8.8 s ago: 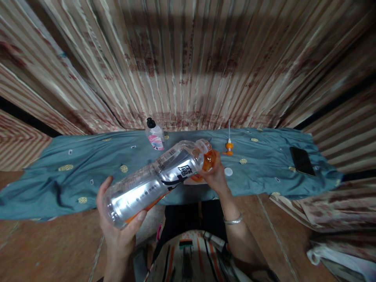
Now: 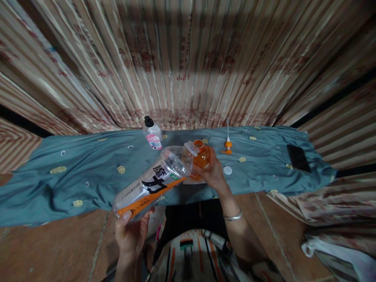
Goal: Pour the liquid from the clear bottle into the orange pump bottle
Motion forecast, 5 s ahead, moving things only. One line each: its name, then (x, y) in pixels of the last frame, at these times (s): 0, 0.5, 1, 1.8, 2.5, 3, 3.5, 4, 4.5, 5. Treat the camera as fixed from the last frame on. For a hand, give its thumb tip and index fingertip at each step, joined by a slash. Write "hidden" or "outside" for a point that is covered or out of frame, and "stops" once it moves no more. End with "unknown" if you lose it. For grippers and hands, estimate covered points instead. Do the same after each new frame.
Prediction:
large clear bottle with silver and orange label: (155, 182) (148, 182) (147, 181) (149, 180) (146, 182) (142, 187) (139, 190) (146, 187) (148, 188) (150, 187)
orange pump bottle: (202, 157) (203, 144) (205, 141) (198, 156) (197, 157) (197, 158) (198, 159) (203, 159) stops
left hand: (130, 206)/(130, 191) (121, 210)/(123, 191) (121, 210)/(121, 186) (126, 204)/(123, 184) (125, 206)/(119, 187) (122, 211)/(115, 190) (122, 214)/(110, 195) (130, 211)/(119, 193) (130, 211)/(123, 193) (132, 210)/(119, 188)
right hand: (188, 165)/(198, 147) (188, 155)/(201, 138) (190, 153)/(204, 136) (184, 165)/(196, 147) (185, 164)/(195, 147) (185, 165)/(195, 147) (185, 166)/(195, 149) (188, 167)/(199, 150) stops

